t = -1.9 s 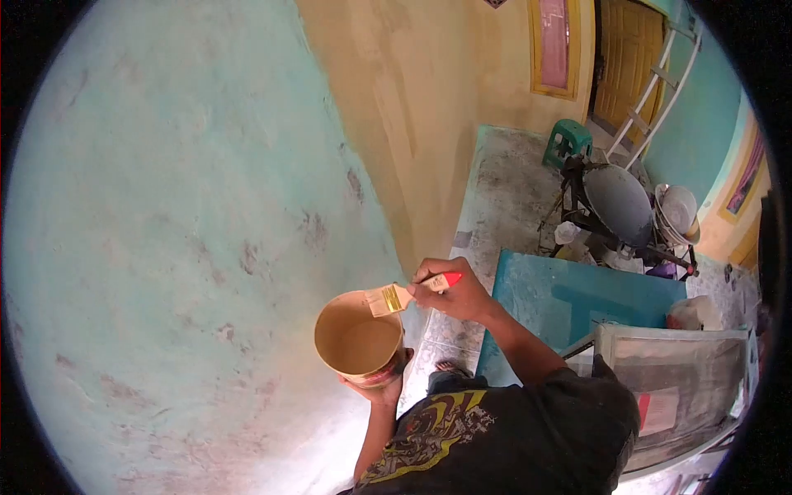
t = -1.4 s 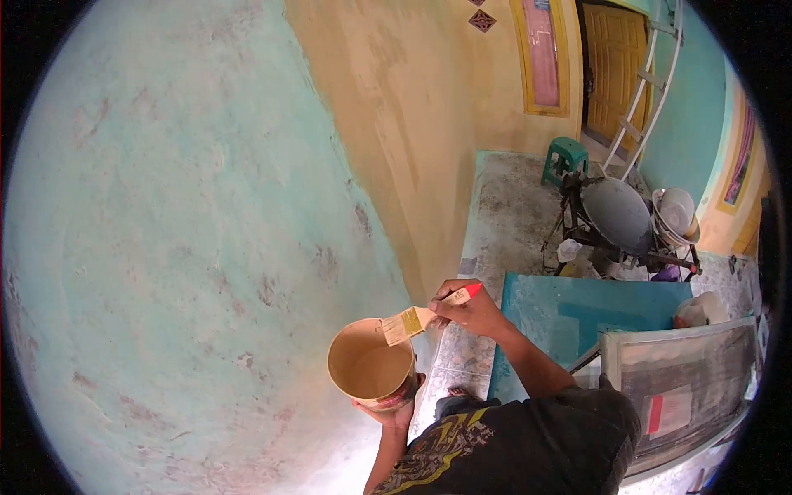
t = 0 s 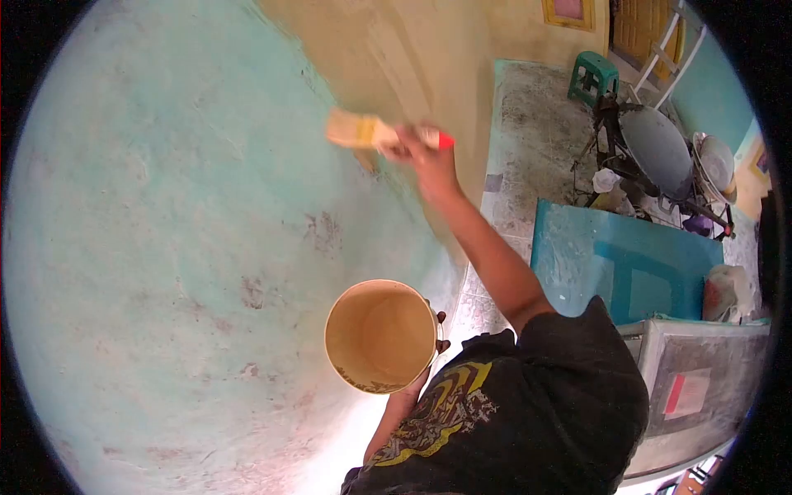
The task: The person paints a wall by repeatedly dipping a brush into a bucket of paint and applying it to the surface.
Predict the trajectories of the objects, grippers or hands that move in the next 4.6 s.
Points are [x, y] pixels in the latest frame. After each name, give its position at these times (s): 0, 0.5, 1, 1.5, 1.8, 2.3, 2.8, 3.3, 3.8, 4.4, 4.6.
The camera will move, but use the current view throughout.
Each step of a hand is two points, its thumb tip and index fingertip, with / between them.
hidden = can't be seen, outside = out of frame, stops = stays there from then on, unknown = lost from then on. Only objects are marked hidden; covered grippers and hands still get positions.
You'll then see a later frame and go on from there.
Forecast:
paintbrush with red-tipped handle: [390, 135] [398, 106] [421, 169] [448, 190] [401, 55] [414, 153] [447, 220] [435, 207] [422, 172] [435, 176] [455, 228]
left hand: [383, 331]/[408, 306] [374, 341]/[403, 315] [385, 330]/[408, 303] [387, 326]/[408, 300] [379, 332]/[404, 301] [378, 330]/[402, 303] [367, 338]/[393, 307] [368, 330]/[393, 301] [377, 320]/[404, 294] [389, 319]/[410, 294] [386, 323]/[411, 297]
right hand: [405, 133]/[405, 137] [397, 105]/[402, 115] [421, 164]/[426, 168] [443, 177]/[446, 180] [408, 59]/[408, 63] [412, 148]/[421, 155] [441, 207]/[443, 207] [437, 200]/[437, 198] [434, 171]/[432, 173] [443, 174]/[442, 176] [451, 216]/[452, 217]

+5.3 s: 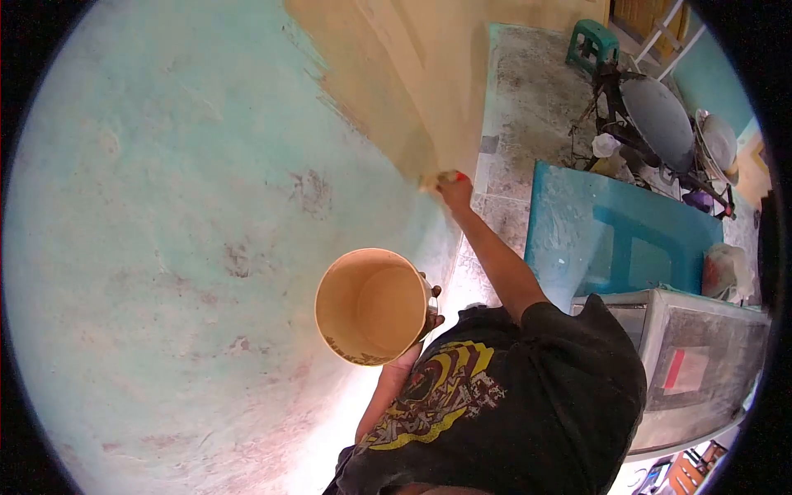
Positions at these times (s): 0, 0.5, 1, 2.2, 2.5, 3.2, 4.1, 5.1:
round paint bucket: [371, 307] [373, 303] [374, 297] [406, 280] [403, 288] [404, 274] [390, 275] [388, 272]
paintbrush with red-tipped handle: [443, 181] [447, 202] [440, 184] [404, 301] [400, 293] [406, 260] [417, 231] [437, 215]
left hand: [399, 299]/[413, 275] [407, 298]/[413, 273] [403, 298]/[417, 268] [379, 300]/[405, 274] [366, 308]/[395, 278] [366, 300]/[394, 270] [354, 304]/[392, 264] [351, 299]/[386, 260]
right hand: [441, 175]/[440, 176] [443, 189]/[445, 192] [441, 176]/[442, 177] [414, 297]/[417, 291] [402, 294]/[410, 286] [421, 276]/[416, 260] [423, 233]/[427, 219] [440, 208]/[444, 200]

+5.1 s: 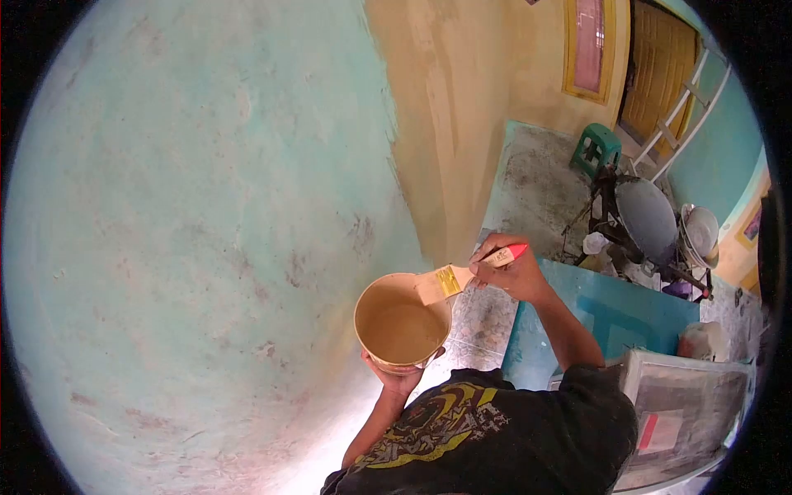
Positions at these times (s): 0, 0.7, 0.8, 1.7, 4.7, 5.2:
round paint bucket: [402, 323] [398, 321] [402, 324] [410, 338] hidden [402, 338]
paintbrush with red-tipped handle: [469, 273] [456, 186] [448, 121] outside hidden outside
left hand: [365, 341]/[402, 313] [365, 342]/[403, 313] [368, 342]/[408, 315] [378, 353]/[404, 326] unknown
right hand: [473, 268]/[476, 263] [469, 176]/[470, 177] [464, 117]/[463, 118] outside/[425, 0] unknown

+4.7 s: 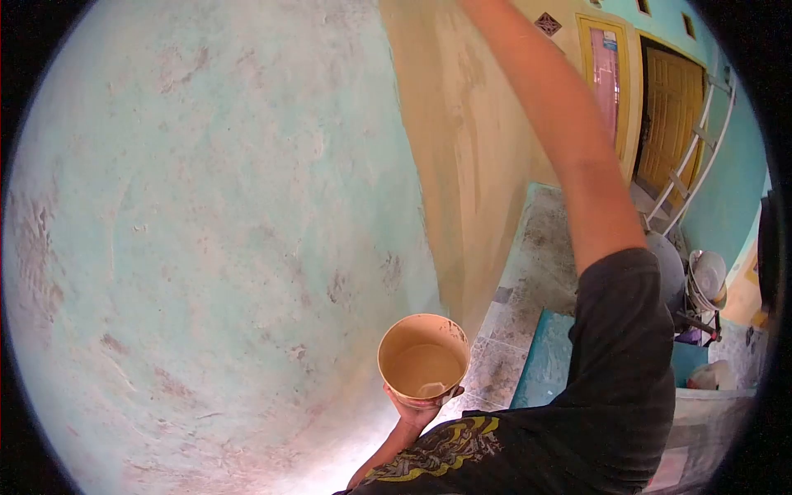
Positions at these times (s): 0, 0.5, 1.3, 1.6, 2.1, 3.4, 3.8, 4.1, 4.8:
round paint bucket: hidden [416, 368] [414, 374] [413, 377] [405, 385] [388, 388] [395, 380] [398, 385] hidden
paintbrush with red-tipped handle: hidden outside [455, 173] [463, 247] hidden [455, 267] [458, 295] [460, 306] [466, 322]

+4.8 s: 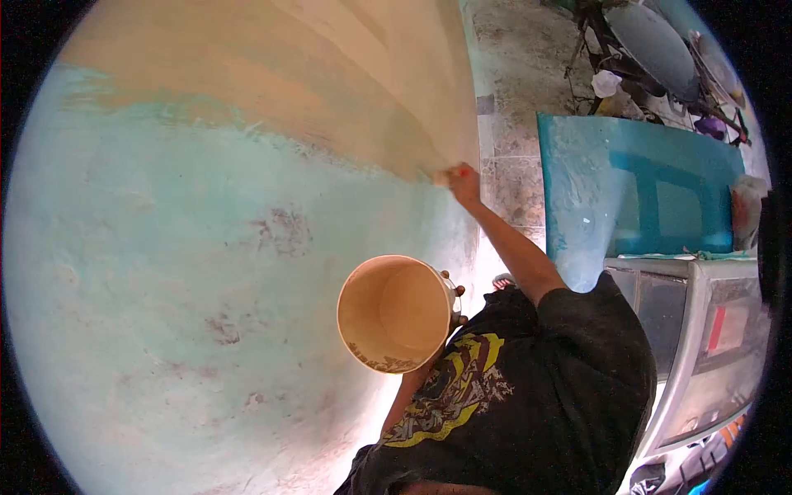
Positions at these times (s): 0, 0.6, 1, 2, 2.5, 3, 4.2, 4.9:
round paint bucket: hidden hidden hidden hidden [392, 316] [399, 325] [402, 368] [411, 362]
paintbrush with red-tipped handle: [449, 174] [433, 173] [434, 183] [458, 177] [435, 183] [412, 153] [435, 181] [397, 405]
right hand: [447, 171]/[451, 174] [428, 167]/[430, 169] [436, 176]/[435, 176] [453, 176]/[453, 174] [444, 175]/[442, 176] [414, 146]/[413, 145] [431, 169]/[436, 165] [401, 408]/[405, 398]

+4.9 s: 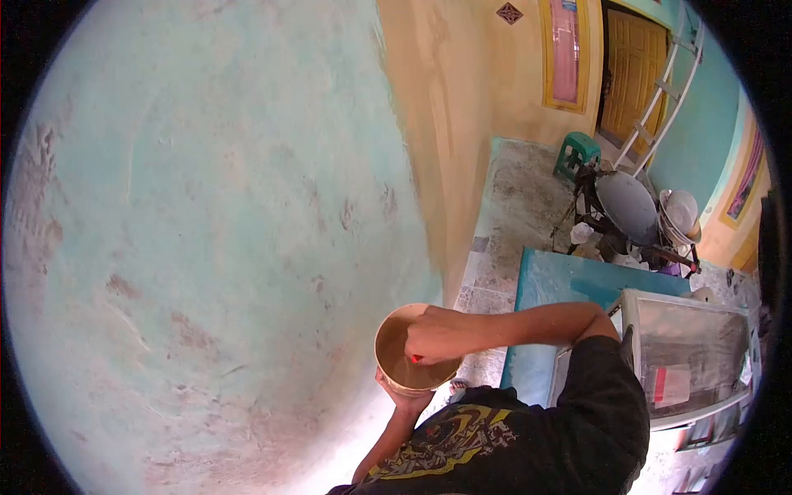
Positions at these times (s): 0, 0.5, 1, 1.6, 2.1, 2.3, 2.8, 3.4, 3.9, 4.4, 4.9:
round paint bucket: [416, 351] [421, 332] [433, 316] [430, 309] [433, 312] [426, 318] [420, 314] [413, 314] [417, 329] stops
paintbrush with red-tipped handle: [416, 359] [430, 297] [438, 308] [470, 258] [473, 260] [476, 263] [489, 259] [490, 257] [461, 289] [449, 274] [448, 273]
left hand: [400, 373]/[397, 344] [375, 349]/[401, 325] [395, 325]/[421, 308] [398, 317]/[419, 301] [399, 316]/[420, 300] [415, 327]/[422, 311] [393, 321]/[422, 309] [396, 320]/[422, 308] [417, 314]/[439, 309] [427, 322]/[437, 319] [419, 318]/[440, 316]
right hand: [420, 360]/[424, 354] [431, 307]/[436, 295] [432, 313]/[440, 306] [471, 267]/[471, 258] [470, 257]/[477, 257] [475, 258]/[482, 259] [488, 252]/[496, 254] [503, 247]/[497, 250] [462, 283]/[460, 289] [457, 271]/[452, 272] [449, 269]/[451, 276]

